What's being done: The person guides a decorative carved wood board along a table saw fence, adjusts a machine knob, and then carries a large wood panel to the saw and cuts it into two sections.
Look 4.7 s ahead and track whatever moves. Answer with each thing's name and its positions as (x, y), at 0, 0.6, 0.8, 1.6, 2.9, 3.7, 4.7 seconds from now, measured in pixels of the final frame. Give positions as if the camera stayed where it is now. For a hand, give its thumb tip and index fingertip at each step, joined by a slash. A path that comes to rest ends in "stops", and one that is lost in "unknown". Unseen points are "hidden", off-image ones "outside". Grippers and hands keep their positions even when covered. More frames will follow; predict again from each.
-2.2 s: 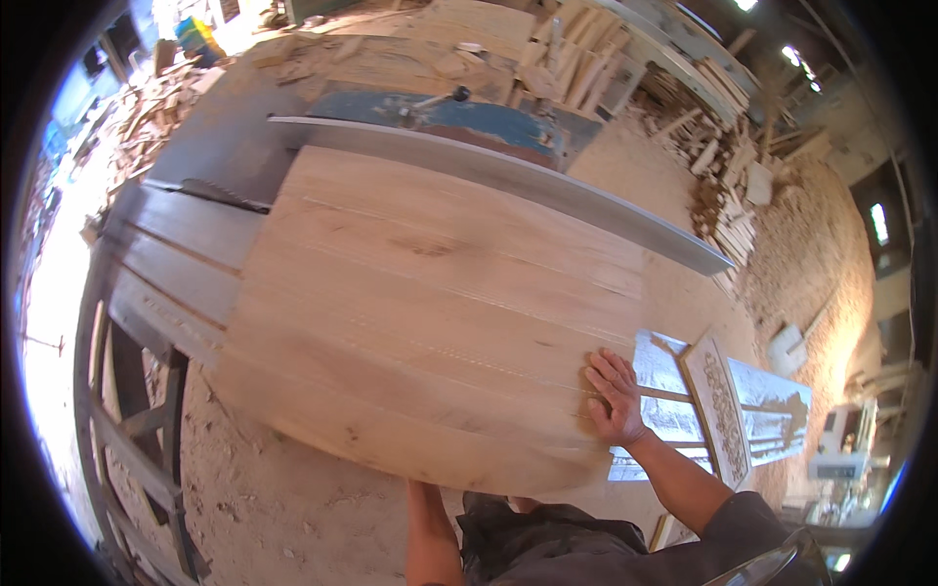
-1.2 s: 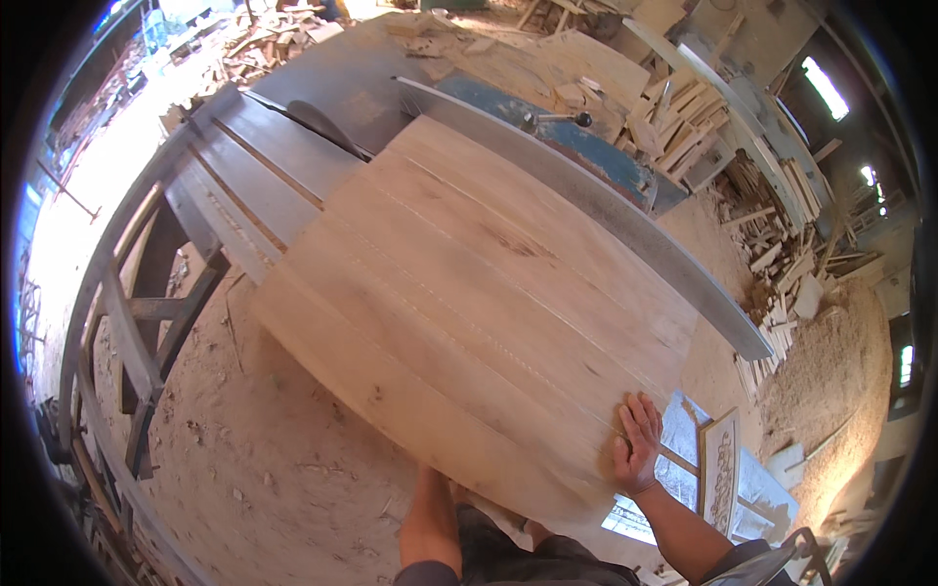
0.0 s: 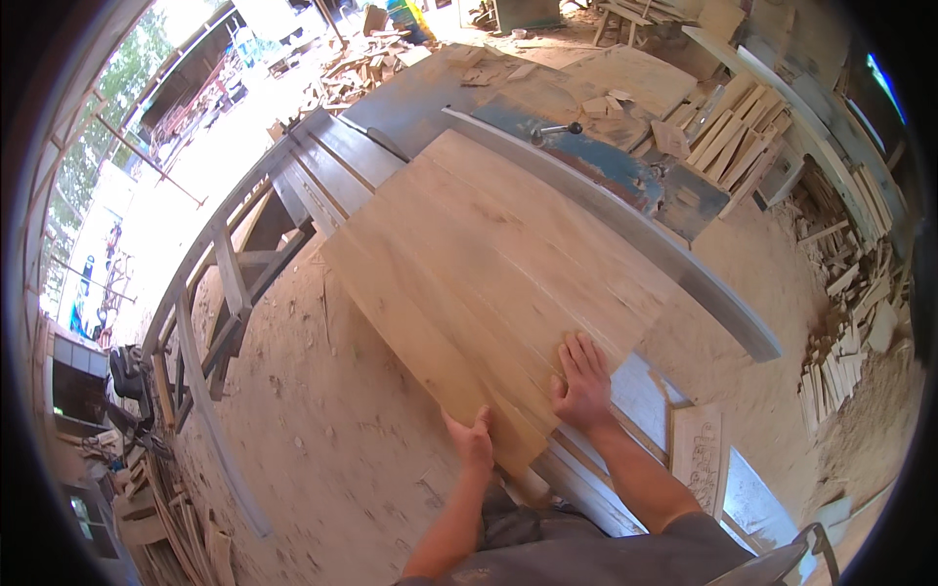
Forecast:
large glued wood panel: (491, 286) (455, 262) (445, 255) (435, 240) (386, 204) (353, 180) (326, 190)
left hand: (486, 408)/(451, 397) (454, 371)/(423, 360) (446, 360)/(415, 350) (413, 328)/(396, 319) (363, 271)/(360, 271) (336, 233)/(336, 237) (281, 186)/(278, 181)
right hand: (561, 379)/(566, 348) (522, 345)/(526, 312) (510, 333)/(514, 305) (472, 305)/(476, 280) (412, 247)/(415, 227) (376, 211)/(383, 194) (360, 224)/(370, 204)

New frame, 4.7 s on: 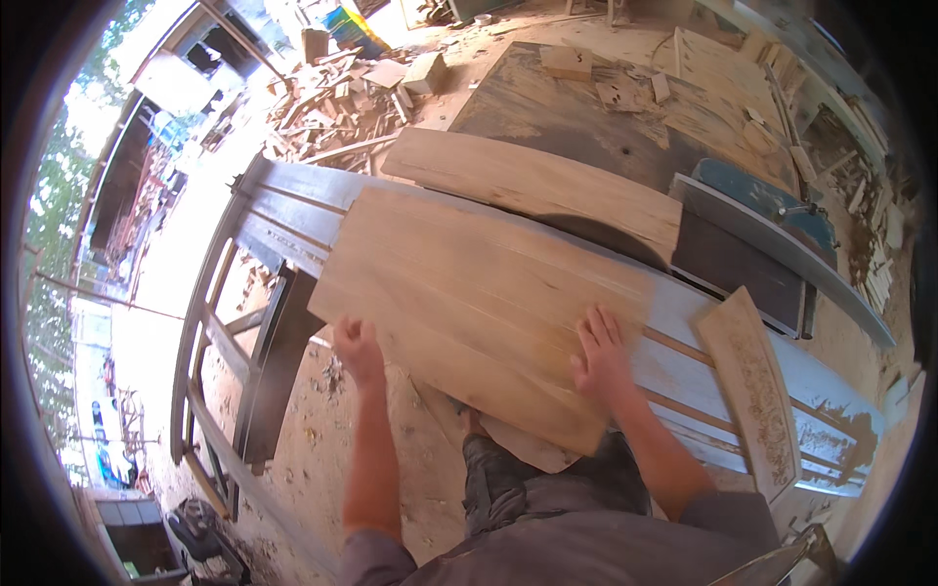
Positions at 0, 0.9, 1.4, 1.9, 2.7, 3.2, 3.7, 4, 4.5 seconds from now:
large glued wood panel: (476, 315) (460, 299) (477, 312) (463, 298) (472, 309) (484, 310) (533, 330) (605, 392) (663, 409)
narrow sawn wood plank: (535, 183) (501, 183) (350, 212) (259, 331) (277, 307) (276, 315) (290, 325) (307, 335) (324, 371)
left hand: (366, 323)/(350, 313) (361, 152)/(360, 156) (230, 278)/(231, 278) (227, 443)/(226, 441) (236, 349)/(236, 348) (246, 337)/(251, 342) (264, 367)/(257, 358) (291, 389)/(280, 387) (510, 426)/(500, 407)
right hand: (581, 357)/(584, 324) (584, 368)/(596, 327) (599, 372)/(611, 330) (595, 357)/(599, 320) (598, 396)/(613, 363) (618, 405)/(632, 374) (662, 424)/(680, 398) (698, 457)/(718, 431) (736, 460)/(754, 438)

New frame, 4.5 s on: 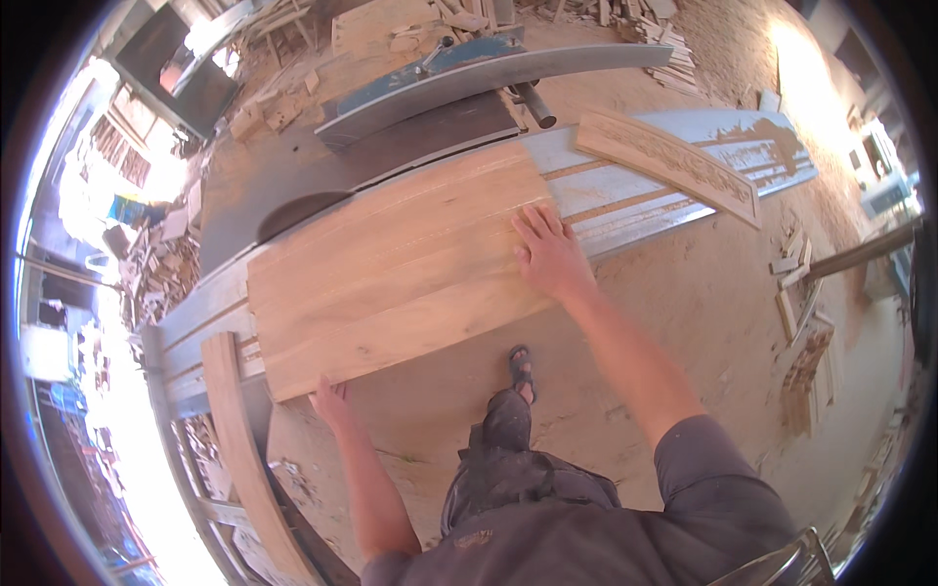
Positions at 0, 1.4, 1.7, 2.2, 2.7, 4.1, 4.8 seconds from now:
large glued wood panel: (403, 271) (522, 163) (565, 158) (589, 239) (567, 175) (474, 157) (447, 154)
left hand: (322, 376)/(321, 372) (497, 286)/(485, 277) (481, 208)/(452, 208) (572, 297)/(547, 266) (522, 208)/(498, 198) (514, 198)/(479, 210) (482, 209)/(450, 214)
right hand: (525, 251)/(523, 220) (642, 111)/(616, 91) (674, 128)/(652, 110) (694, 201)/(678, 193) (685, 142)/(671, 130) (583, 113)/(572, 106) (589, 174)/(565, 154)

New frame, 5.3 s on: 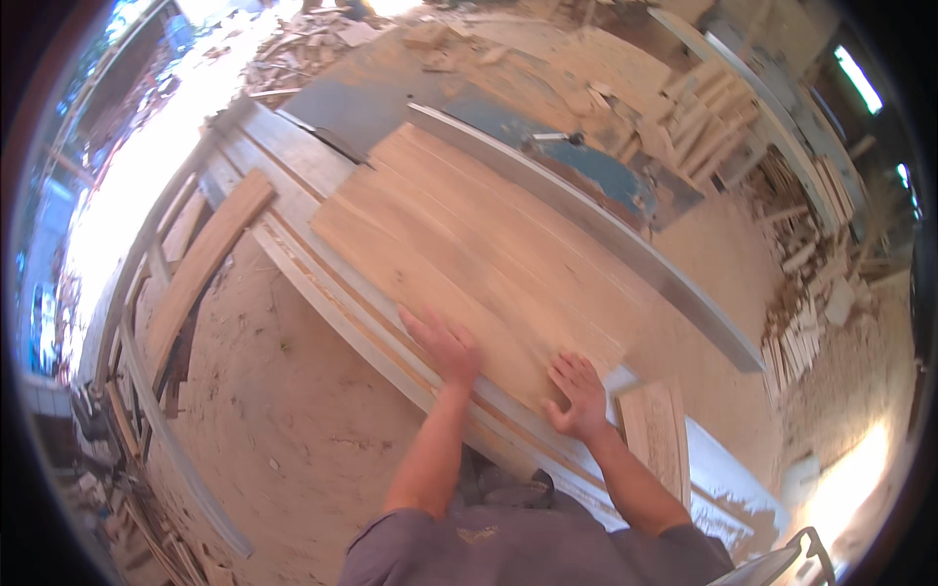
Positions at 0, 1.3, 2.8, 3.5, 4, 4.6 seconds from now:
large glued wood panel: (469, 264) (480, 274) (351, 190) (317, 166) (302, 167) (302, 169)
left hand: (453, 326)/(422, 302) (540, 399)/(501, 374) (418, 304)/(375, 268) (367, 261)/(334, 229) (353, 261)/(324, 227) (243, 171)/(236, 165)
right hand: (550, 402)/(554, 373) (643, 480)/(651, 461) (383, 271)/(387, 252) (339, 234)/(342, 214) (334, 229)/(336, 210) (349, 246)/(376, 225)

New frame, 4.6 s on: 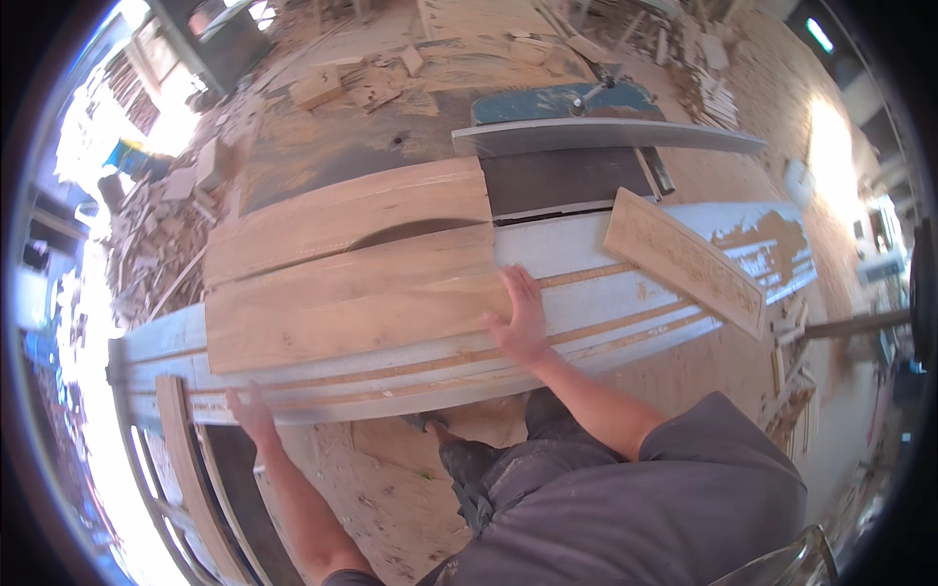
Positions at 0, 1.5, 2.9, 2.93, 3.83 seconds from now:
large glued wood panel: (352, 305) (375, 382) (437, 415) (436, 422) (649, 565)
narrow sawn wood plank: (344, 212) (316, 224) (157, 400) (157, 400) hidden
left hand: (250, 383)/(231, 388) (277, 275)/(291, 216) (256, 418)/(262, 405) (265, 426)/(273, 414) (694, 530)/(695, 519)
right hand: (494, 315)/(506, 273) (426, 449)/(436, 433) (441, 458)/(449, 444) (445, 462)/(454, 448) outside/(598, 583)

